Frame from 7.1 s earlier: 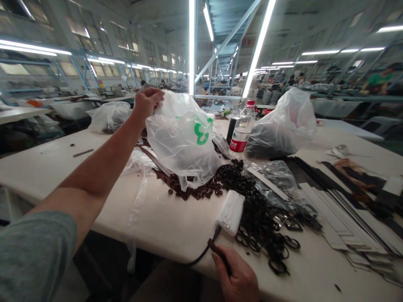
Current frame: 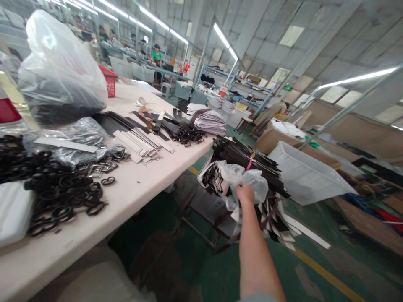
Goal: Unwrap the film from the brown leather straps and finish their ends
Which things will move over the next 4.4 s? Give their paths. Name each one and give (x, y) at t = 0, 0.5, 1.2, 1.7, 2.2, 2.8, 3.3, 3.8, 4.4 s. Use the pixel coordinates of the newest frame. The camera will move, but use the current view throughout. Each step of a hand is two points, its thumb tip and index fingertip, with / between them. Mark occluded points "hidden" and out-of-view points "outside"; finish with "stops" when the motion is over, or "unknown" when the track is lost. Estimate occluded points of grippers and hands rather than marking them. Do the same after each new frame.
white plastic bag with green logo: hidden (126, 179) outside (46, 199) (50, 212) (58, 230) hidden hidden hidden
brown leather strap: (238, 225) (223, 198) outside outside outside outside outside outside outside
right hand: (235, 185)/(238, 186) (204, 200)/(205, 197) outside outside outside outside outside outside outside

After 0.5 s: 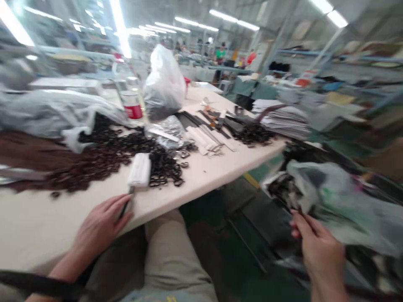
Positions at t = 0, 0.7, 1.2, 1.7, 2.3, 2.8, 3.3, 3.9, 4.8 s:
white plastic bag with green logo: (192, 168) (125, 172) (154, 169) (156, 178) (169, 190) hidden hidden hidden hidden
brown leather strap: (302, 217) (139, 256) (142, 250) (140, 250) (127, 224) (132, 221) (132, 226) (127, 229) (119, 229)
small brown leather loop: hidden hidden hidden (41, 187) (108, 216) (121, 219) (127, 225) (115, 223) (116, 226)
left hand: (128, 214)/(130, 199) (105, 199)/(110, 198) (51, 196)/(51, 196) (41, 194)/(45, 192) (112, 224)/(107, 224) (118, 224)/(117, 223) (125, 228)/(129, 226) (110, 223)/(114, 221) (113, 228)/(118, 224)
right hand: (273, 210)/(273, 209) (140, 257)/(136, 263) (142, 253)/(137, 255) (140, 252)/(135, 255) (128, 227)/(121, 227) (131, 225)/(126, 225) (129, 232)/(124, 235) (128, 238)/(133, 243) (131, 243)/(135, 245)

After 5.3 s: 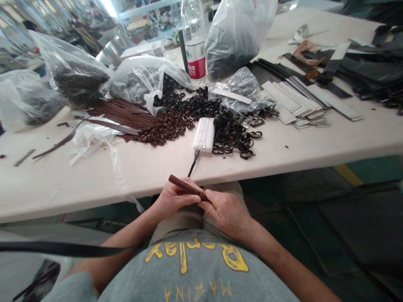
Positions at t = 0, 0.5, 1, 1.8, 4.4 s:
brown leather strap: (191, 189) (185, 175) (170, 171) (139, 179) hidden
small brown leather loop: (201, 195) (192, 180) (160, 163) (123, 167) hidden
left hand: (199, 196)/(199, 192) (189, 182)/(191, 177) (171, 185)/(182, 178) (133, 183)/(149, 173) (108, 209)/(110, 212)
right hand: (201, 201)/(203, 206) (204, 195)/(199, 190) (192, 197)/(192, 194) (156, 196)/(163, 202) (212, 180)/(213, 176)

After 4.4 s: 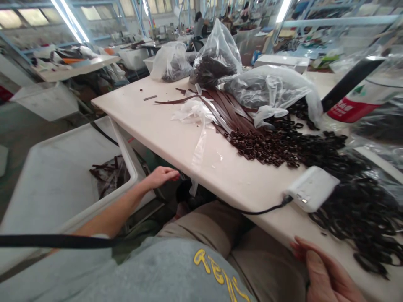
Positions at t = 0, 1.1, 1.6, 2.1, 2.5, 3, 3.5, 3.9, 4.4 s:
strip of clear plastic film: (198, 155) (199, 169) (199, 168) (191, 151) (200, 139) (199, 140) (199, 140) (198, 138) (199, 141)
bunch of brown leather straps: (230, 111) (230, 111) (230, 111) (230, 111) (230, 111) (230, 111) (233, 112) (226, 85) (260, 132)
left hand: (177, 172)/(175, 175) (201, 190)/(199, 193) unknown
right hand: (305, 250)/(300, 242) (199, 185)/(197, 191) (206, 178)/(208, 180) (245, 146)/(243, 145) (236, 120)/(240, 116) (232, 119)/(245, 114) (236, 111)/(240, 113) (238, 97)/(244, 92) (274, 138)/(272, 125)

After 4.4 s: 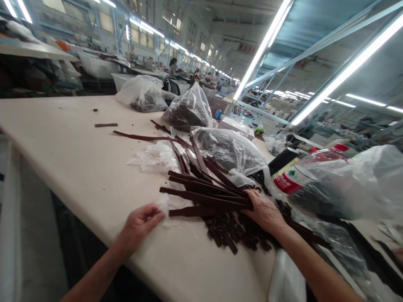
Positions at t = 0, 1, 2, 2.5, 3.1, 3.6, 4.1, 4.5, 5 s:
strip of clear plastic film: (167, 206) (143, 197) (162, 210) (144, 232) (118, 262) outside outside outside outside
bunch of brown leather straps: (233, 199) (241, 211) (238, 220) stops
brown leather strap: hidden (192, 197) (169, 215) outside (135, 281) (124, 299) (117, 291) (115, 299) (125, 292)
left hand: (166, 216)/(161, 220) (141, 192)/(138, 196) (164, 216)/(161, 216) unknown
right hand: (245, 209)/(243, 193) (202, 209)/(201, 214) (178, 231)/(180, 228) outside outside outside outside outside outside

